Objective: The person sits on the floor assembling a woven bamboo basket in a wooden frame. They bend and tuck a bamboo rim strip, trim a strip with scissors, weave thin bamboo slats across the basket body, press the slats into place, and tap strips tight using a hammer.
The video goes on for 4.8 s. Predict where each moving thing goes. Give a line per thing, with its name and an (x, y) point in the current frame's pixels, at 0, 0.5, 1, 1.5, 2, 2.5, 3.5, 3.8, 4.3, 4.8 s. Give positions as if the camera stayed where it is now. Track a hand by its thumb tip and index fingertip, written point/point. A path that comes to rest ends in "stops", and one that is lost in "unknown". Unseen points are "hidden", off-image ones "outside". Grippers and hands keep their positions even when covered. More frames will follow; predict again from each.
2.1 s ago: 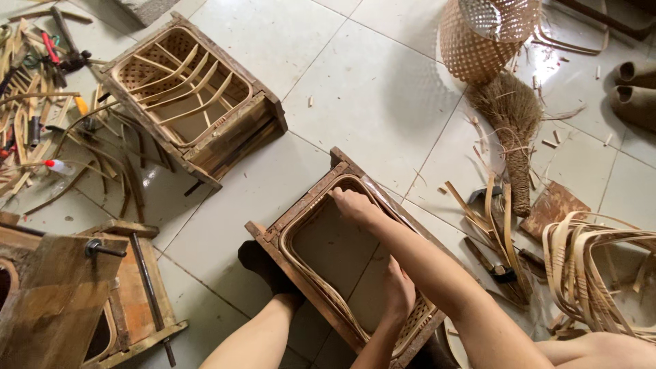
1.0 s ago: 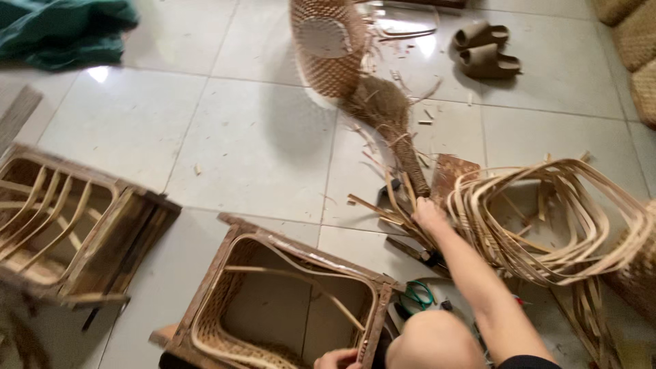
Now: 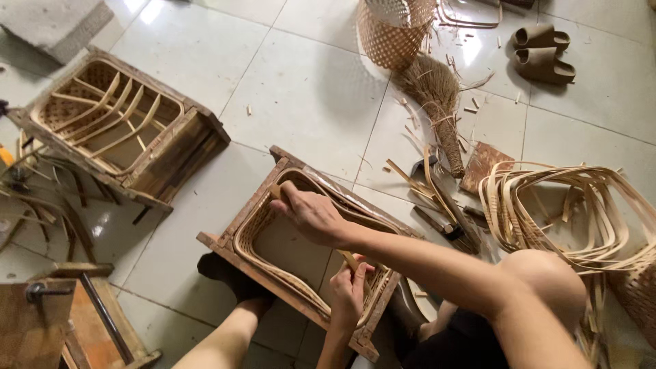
wooden frame with woven basket: (313, 251) (313, 251) (313, 251) (313, 251) (313, 251) (313, 251) (323, 184) (316, 198) (307, 240) (314, 249)
long bamboo slat: (333, 241) (322, 241) (326, 246) (326, 247) (325, 244) (322, 240) (337, 170) stops
left hand: (364, 263)/(370, 266) (363, 264)/(364, 268) (344, 262)/(346, 258) (346, 261)/(349, 264) (347, 260)/(350, 266) (331, 238)/(326, 236) (315, 253)/(312, 215) (312, 259)/(316, 223) (333, 307)/(328, 283) (352, 320)/(347, 281)
right hand: (275, 204)/(288, 199) (277, 211)/(288, 206) (276, 219)/(277, 214) (280, 221)/(281, 218) (278, 220)/(281, 217) (366, 268)/(350, 257) (416, 205)/(412, 197) (430, 230)/(434, 230) (425, 204)/(423, 198) (429, 208)/(435, 200)

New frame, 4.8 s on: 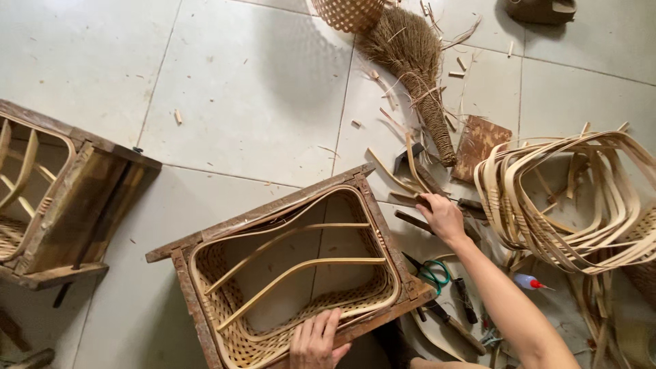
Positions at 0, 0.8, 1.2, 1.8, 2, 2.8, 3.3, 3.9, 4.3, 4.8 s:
short bamboo slat: (390, 174) (389, 172) (370, 202) (359, 264) (358, 262) (354, 266) (346, 272) stops
short bamboo slat: (413, 167) (413, 167) (413, 167) (413, 167) (413, 167) (413, 167) (413, 167) (389, 126) (338, 270) (341, 268)
left hand: (347, 351)/(335, 310) (350, 349)/(338, 310) (352, 342)/(341, 311) (352, 343)/(342, 316) (347, 298)/(332, 277) (300, 213)/(288, 207) (315, 291)/(307, 279) (337, 354)/(324, 318) (332, 339)/(325, 321) (318, 271)/(305, 259)
right hand: (418, 204)/(424, 193) (392, 169)/(393, 172) (364, 174)/(357, 180) (335, 196)/(337, 203) (329, 198)/(335, 202) (326, 209)/(327, 209) (368, 157)/(371, 157) (387, 122)/(390, 127) (318, 201)/(316, 208) (314, 211)/(321, 211)

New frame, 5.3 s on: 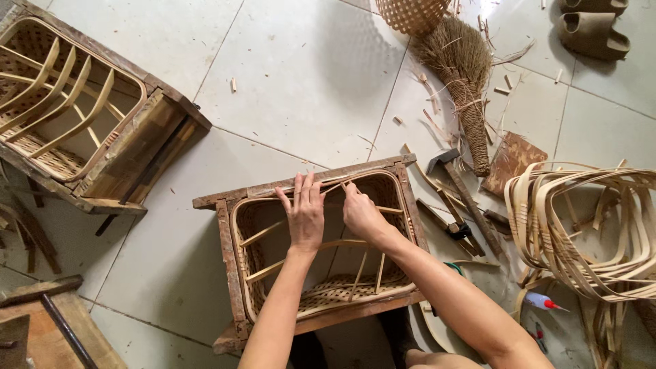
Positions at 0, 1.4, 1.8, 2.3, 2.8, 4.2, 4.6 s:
left hand: (323, 194)/(318, 184) (318, 193)/(316, 183) (319, 192)/(318, 182) (306, 200)/(303, 186) (305, 202)/(305, 195) (313, 186)/(305, 178) (319, 195)/(305, 179)
right hand: (348, 201)/(352, 195) (344, 208)/(346, 198) (345, 206)/(347, 198) (321, 197)/(317, 167) (320, 198)/(319, 176) (433, 213)/(444, 203) (456, 195)/(466, 183)

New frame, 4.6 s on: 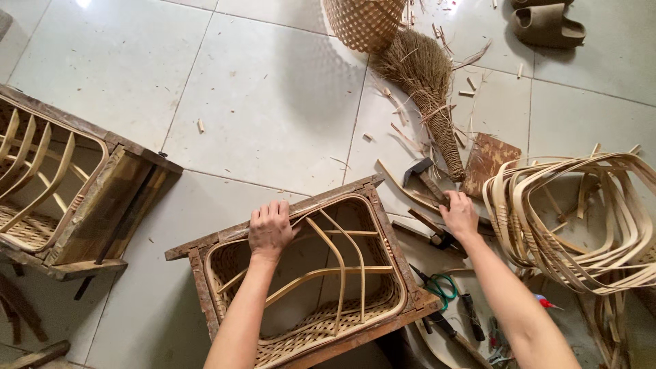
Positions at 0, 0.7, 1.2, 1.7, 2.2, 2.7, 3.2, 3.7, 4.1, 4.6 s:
short bamboo slat: (403, 192) (403, 192) (403, 192) (403, 192) (403, 192) (403, 192) (403, 192) (403, 192) (400, 176) (398, 164)
hammer with wooden handle: (439, 195) (422, 192) (356, 224) (415, 212) (412, 212) (416, 224) stops
left hand: (299, 223)/(282, 210) (285, 209)/(283, 207) (287, 207)/(284, 207) (302, 223)/(286, 200) (281, 232)/(278, 219) (285, 230)/(282, 218) (285, 229)/(283, 218) (283, 225)/(281, 219) (278, 238)/(277, 222) (309, 351)/(309, 340)
right hand: (437, 202)/(445, 189) (420, 208)/(423, 203) (368, 233)/(364, 214) (419, 224)/(424, 210) (404, 208)/(412, 192) (297, 224)/(291, 194) (298, 222)/(290, 197) (297, 217)/(290, 198) (371, 155)/(364, 151) (395, 162)/(394, 156)

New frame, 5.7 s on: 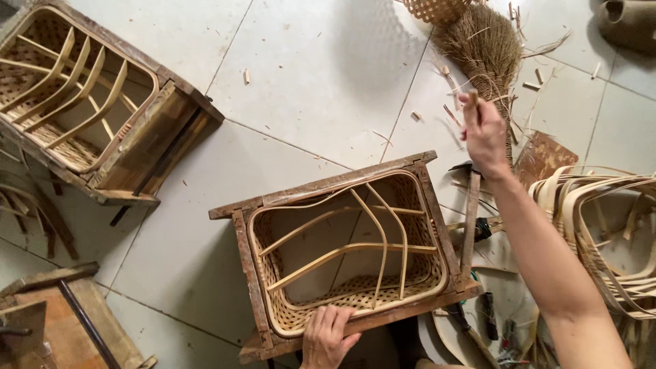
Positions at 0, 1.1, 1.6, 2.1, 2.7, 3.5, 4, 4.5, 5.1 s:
wooden frame with woven basket: (346, 254) (346, 253) (341, 249) (343, 251) (347, 252) (348, 252) (346, 251) (345, 249) (334, 241)
short bamboo slat: (472, 113) (366, 261) (369, 258) (366, 259) stops
left hand: (357, 339)/(348, 312) (332, 222)/(326, 210) (322, 199)/(321, 191) (323, 197)/(322, 189) (299, 206)/(297, 196) (302, 204)/(300, 197) (302, 202)/(301, 197) (298, 202)/(298, 196) (286, 204)/(284, 196)
right hand: (461, 106)/(453, 108) (351, 194)/(354, 191) (351, 208)/(350, 199) (346, 210)/(345, 199) (315, 202)/(311, 174) (315, 200)/(309, 175) (323, 196)/(311, 175) (317, 194)/(307, 178) (480, 265)/(488, 253)

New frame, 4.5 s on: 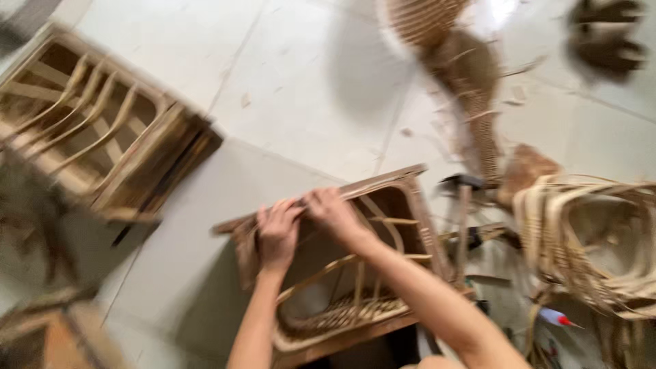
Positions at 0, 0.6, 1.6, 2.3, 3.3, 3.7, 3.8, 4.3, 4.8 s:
wooden frame with woven basket: (343, 261) (333, 254) (344, 266) (346, 262) (343, 263) (327, 263) (323, 266) (339, 267) (349, 261)
short bamboo slat: (490, 279) (486, 279) (508, 220) (342, 279) (346, 278) (343, 262) stops
short bamboo slat: (449, 357) (449, 357) (449, 357) (449, 357) (449, 357) (449, 357) (449, 357) (440, 345) (378, 263)
left hand: (297, 217)/(297, 211) (285, 219)/(283, 211) (297, 216)/(295, 209) (304, 216)/(302, 209) (302, 213)/(302, 207) (260, 232)/(261, 218) (251, 235)/(252, 222) (265, 224)/(265, 218) (281, 218)/(278, 214)
right hand: (315, 208)/(305, 194) (475, 274)/(483, 262) (495, 204)/(493, 196) (316, 214)/(315, 215) (323, 220)/(325, 213) (437, 265)/(432, 260) (465, 299)/(466, 300) (437, 352)/(438, 339) (377, 264)/(364, 248)

